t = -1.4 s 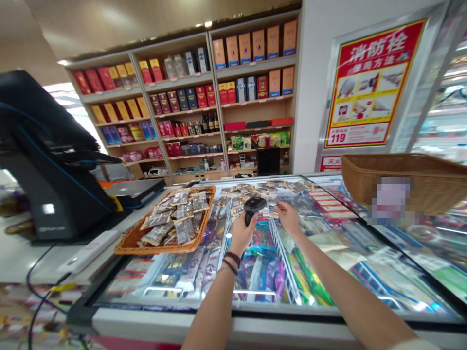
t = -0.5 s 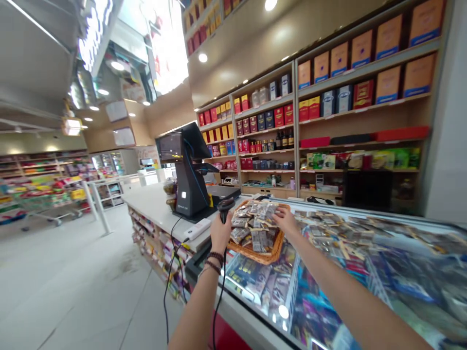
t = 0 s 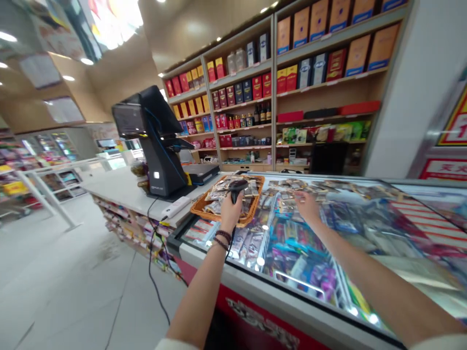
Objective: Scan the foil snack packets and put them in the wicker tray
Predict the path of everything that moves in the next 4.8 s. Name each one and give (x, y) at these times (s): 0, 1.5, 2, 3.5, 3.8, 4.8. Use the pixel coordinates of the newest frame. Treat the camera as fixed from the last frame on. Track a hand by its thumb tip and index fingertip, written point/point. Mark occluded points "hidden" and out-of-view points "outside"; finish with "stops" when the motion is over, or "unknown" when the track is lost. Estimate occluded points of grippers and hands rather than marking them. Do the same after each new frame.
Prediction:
black barcode scanner: (237, 187) (296, 201) (296, 202) hidden hidden (280, 193)
foil snack packet: hidden (316, 198) (319, 201) (254, 178) (232, 184) hidden
left hand: (241, 193)/(240, 201) (300, 208)/(293, 218) (300, 209)/(293, 218) unknown
right hand: (295, 198)/(293, 195) (326, 196)/(325, 203) (331, 198)/(329, 202) (257, 176)/(263, 180) (237, 185)/(240, 184) (313, 204)/(314, 203)

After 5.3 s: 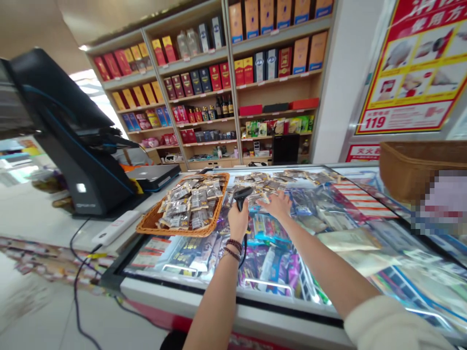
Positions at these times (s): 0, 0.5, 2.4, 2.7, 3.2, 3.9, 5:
black barcode scanner: (242, 195) (249, 195) (137, 191) (132, 204) (222, 182) (245, 194) (266, 193)
foil snack packet: (263, 198) hidden (203, 182) (183, 193) hidden hidden hidden
left hand: (246, 199)/(246, 208) (253, 200)/(250, 211) (146, 195)/(148, 208) (141, 207)/(143, 220) (227, 186)/(224, 198) (250, 196)/(249, 208) (269, 202)/(265, 209)

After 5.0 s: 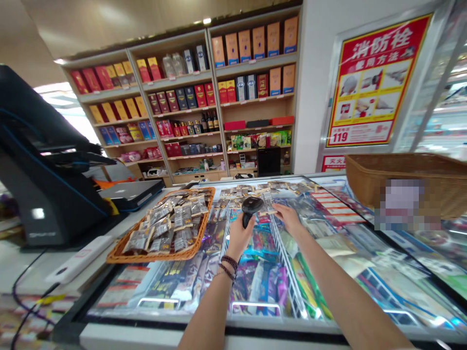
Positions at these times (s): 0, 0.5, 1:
black barcode scanner: (251, 207) (260, 212) (259, 211)
left hand: (254, 216)/(251, 223) (263, 221)/(259, 227) (262, 221)/(257, 228)

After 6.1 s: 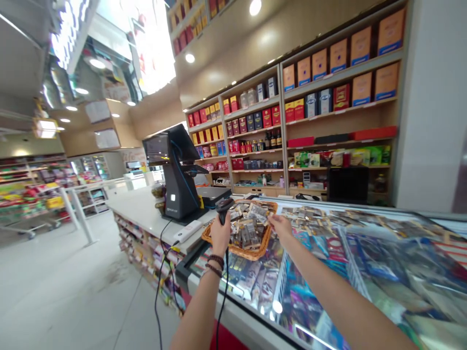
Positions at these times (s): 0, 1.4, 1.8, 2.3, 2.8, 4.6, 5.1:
black barcode scanner: (224, 206) hidden (306, 230) (306, 228) (306, 229) (262, 207) (287, 224)
right hand: (263, 213)/(269, 218) (324, 234)/(332, 232) (331, 229)/(332, 224) (329, 229)/(330, 224) (329, 229)/(330, 225) (318, 218)/(317, 219) (320, 220)/(326, 232)

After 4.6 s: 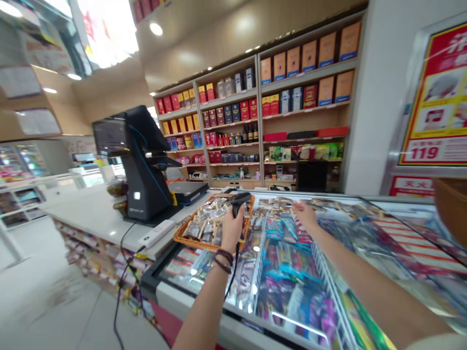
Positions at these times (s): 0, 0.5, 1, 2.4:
black barcode scanner: (239, 200) (263, 216) hidden (256, 206)
left hand: (244, 204)/(241, 216) (269, 218)/(267, 230) unknown
right hand: (291, 207)/(290, 208) (292, 209)/(296, 219) (303, 212)/(301, 213) (301, 205)/(306, 212)

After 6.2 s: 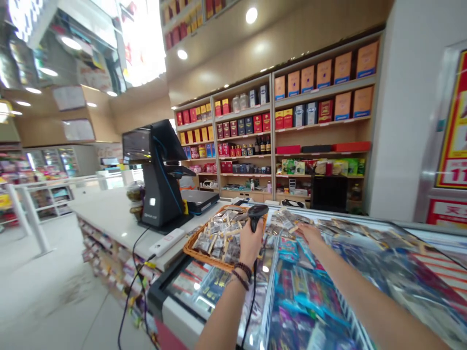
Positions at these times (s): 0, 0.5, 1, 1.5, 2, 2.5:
black barcode scanner: (257, 213) (204, 211) (205, 215) (233, 211) (280, 227) (282, 235)
left hand: (262, 218)/(259, 229) (209, 215)/(207, 227) (210, 218)/(208, 229) (237, 216)/(235, 228) (283, 234)/(281, 242) (285, 242)/(284, 248)

